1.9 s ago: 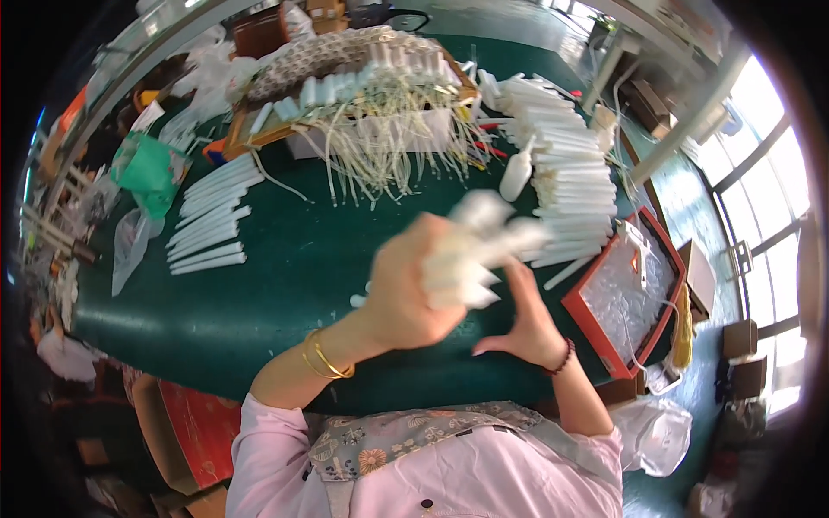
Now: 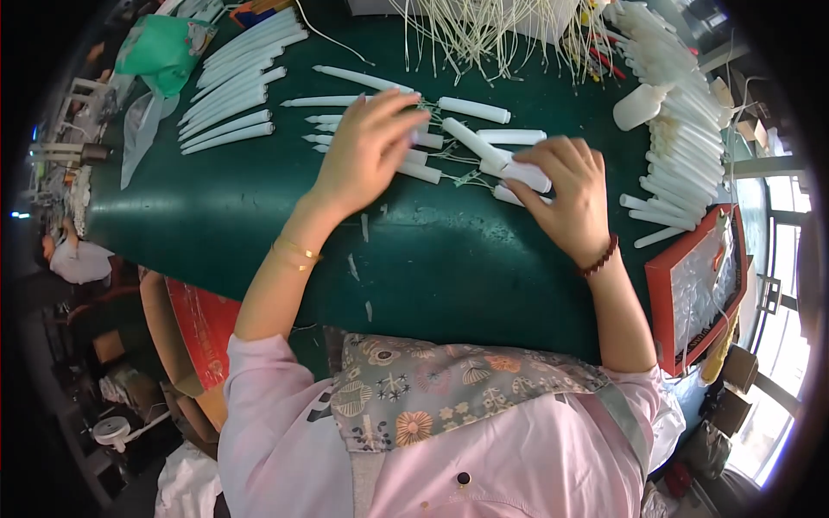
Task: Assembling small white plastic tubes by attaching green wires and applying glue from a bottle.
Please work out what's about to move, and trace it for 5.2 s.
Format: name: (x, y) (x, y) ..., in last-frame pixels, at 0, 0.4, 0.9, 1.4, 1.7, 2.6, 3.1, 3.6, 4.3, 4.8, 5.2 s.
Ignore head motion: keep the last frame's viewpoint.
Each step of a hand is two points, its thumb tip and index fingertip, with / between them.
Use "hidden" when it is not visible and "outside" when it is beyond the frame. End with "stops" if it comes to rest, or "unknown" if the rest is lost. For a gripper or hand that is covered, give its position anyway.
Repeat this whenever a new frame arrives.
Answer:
glue bottle with yellow label: (640, 106) (640, 106) (640, 106) (640, 106) (640, 106) (640, 106) (640, 106) (646, 106) (523, 193) (525, 172) (527, 100)
white plastic candle with wired base: (408, 137) (408, 137) (408, 137) (400, 198) (378, 188) stops
white plastic candle with wired base: hidden (394, 124) (394, 124) (397, 184) (379, 176) stops
white plastic candle with wired base: (343, 101) (354, 101) (371, 106) (389, 169) (378, 162) stops
white plastic candle with wired base: (373, 82) (373, 82) (392, 80) (387, 155) (380, 151) stops
left hand: (403, 134)/(421, 111) (366, 101)/(374, 85) (396, 105)/(402, 90) (401, 173)/(408, 145) (459, 162)/(474, 120) (477, 260)/(477, 254) (458, 195)/(458, 148) (510, 199)/(522, 186) (502, 210)/(529, 145) (502, 179)/(544, 135) (472, 318)/(488, 306)
right hand: (514, 187)/(520, 161) (492, 139)/(498, 130) (498, 107)/(491, 87) (502, 200)/(493, 179) (550, 216)/(564, 178) (508, 188)/(502, 175) (572, 185)/(573, 151) (634, 93)/(667, 95) (548, 217)/(546, 155) (540, 121)/(496, 145) (530, 70)/(508, 96)

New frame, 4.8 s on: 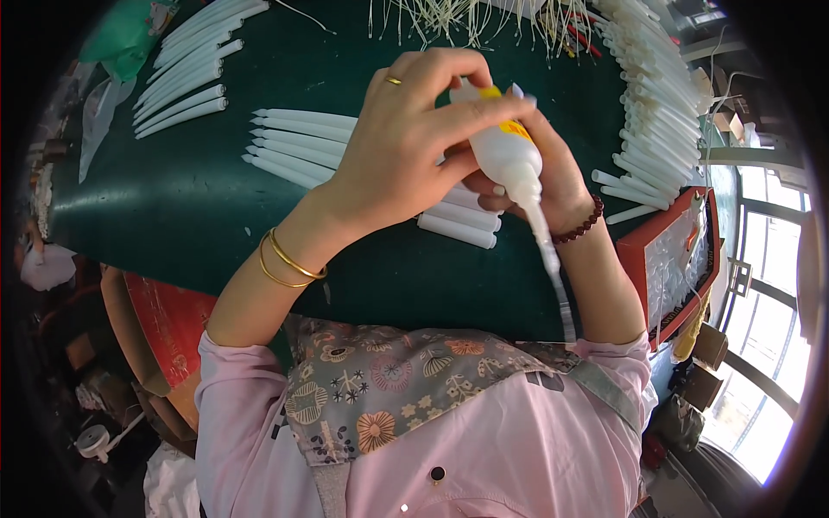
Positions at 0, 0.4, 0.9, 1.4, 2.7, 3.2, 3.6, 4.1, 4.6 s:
glue bottle with yellow label: (499, 140) (503, 67) (459, 78) (456, 83) (452, 86) (467, 76) (472, 69) (477, 61) (489, 53)
left hand: (473, 146)/(525, 99) (439, 295)/(455, 282) (448, 289)/(466, 277) stops
right hand: (518, 88)/(468, 111) (509, 37)/(482, 63) (451, 54)/(439, 65) (444, 59)/(436, 67) (452, 70)/(440, 63) (458, 52)/(449, 52) (466, 41)/(458, 45) (475, 30)/(467, 38) (492, 21)/(482, 28)

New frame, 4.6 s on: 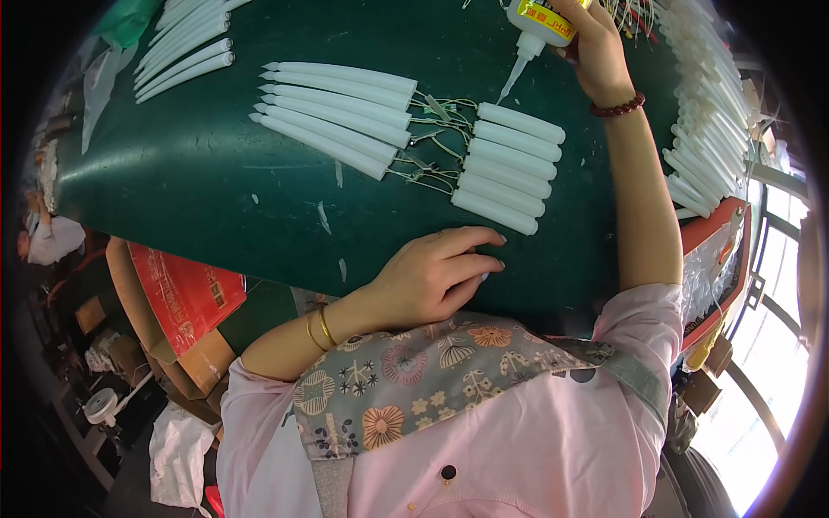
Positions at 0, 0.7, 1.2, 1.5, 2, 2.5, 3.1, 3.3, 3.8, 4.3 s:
glue bottle with yellow label: (545, 17) (611, 27) (656, 50) (663, 55) (669, 61) stops
white plastic candle with wired base: (333, 149) (333, 149) (335, 148) (336, 148) (338, 147) (373, 224) (381, 245) (383, 251) (405, 246) (401, 247)
white plastic candle with wired base: (343, 136) (343, 136) (343, 136) (343, 136) (343, 136) (348, 163) (356, 141) stops
right hand: outside (616, 4)/(586, 4) (660, 50)/(655, 32) (654, 70)/(654, 44) (493, 231)/(488, 206) (474, 246)/(470, 217) (459, 250)/(456, 215) (460, 254)/(460, 233) (456, 274)/(470, 271) (451, 276)/(435, 273)

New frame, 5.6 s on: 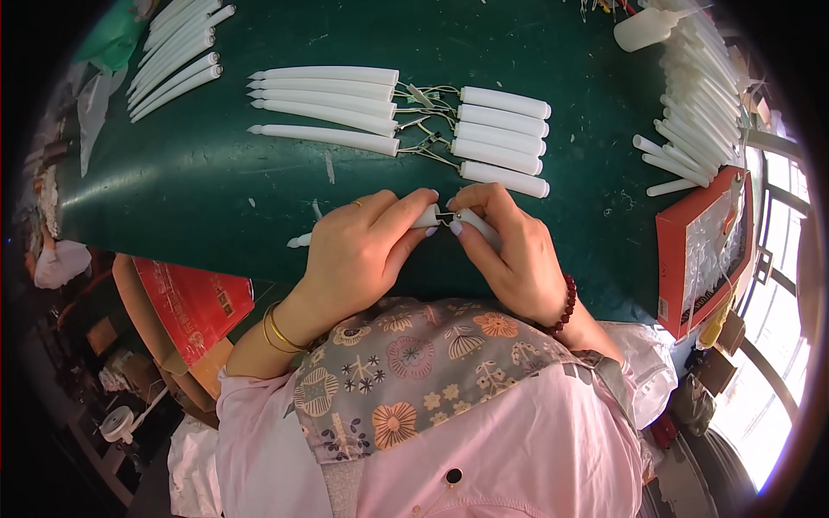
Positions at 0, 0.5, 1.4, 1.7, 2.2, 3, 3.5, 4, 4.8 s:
white plastic candle with wired base: (408, 220) (416, 230) (418, 239) (416, 241) (415, 249) (411, 273) (420, 282) (420, 237) (420, 237)
white plastic candle with wired base: (342, 137) (342, 137) (342, 137) (342, 137) (342, 137) (342, 137) (342, 137) (374, 189) (398, 214)
left hand: (423, 231)/(431, 194) (424, 240)/(437, 206) (418, 255)/(440, 213) (410, 257)/(433, 220) (422, 266)/(418, 235) (419, 283)/(429, 258) (425, 276)/(424, 247) (410, 201)/(408, 175) (420, 222)/(429, 203)
right hand: (465, 230)/(459, 204) (455, 231)/(456, 214) (453, 258)/(458, 256) (453, 258)/(462, 258) (457, 275)/(464, 266) (455, 296)/(473, 277) (477, 250)/(492, 234) (483, 215)/(475, 190) (462, 230)/(460, 219)

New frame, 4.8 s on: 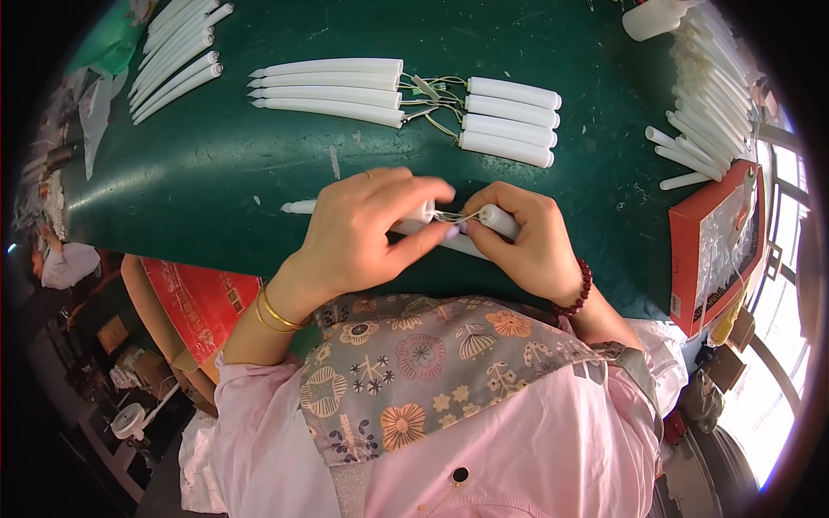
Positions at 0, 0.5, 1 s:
left hand: (428, 218)/(436, 198) (423, 218)/(446, 186) (440, 250)/(433, 215)
right hand: (471, 224)/(469, 214) (482, 227)/(485, 222) (456, 244)/(457, 231)

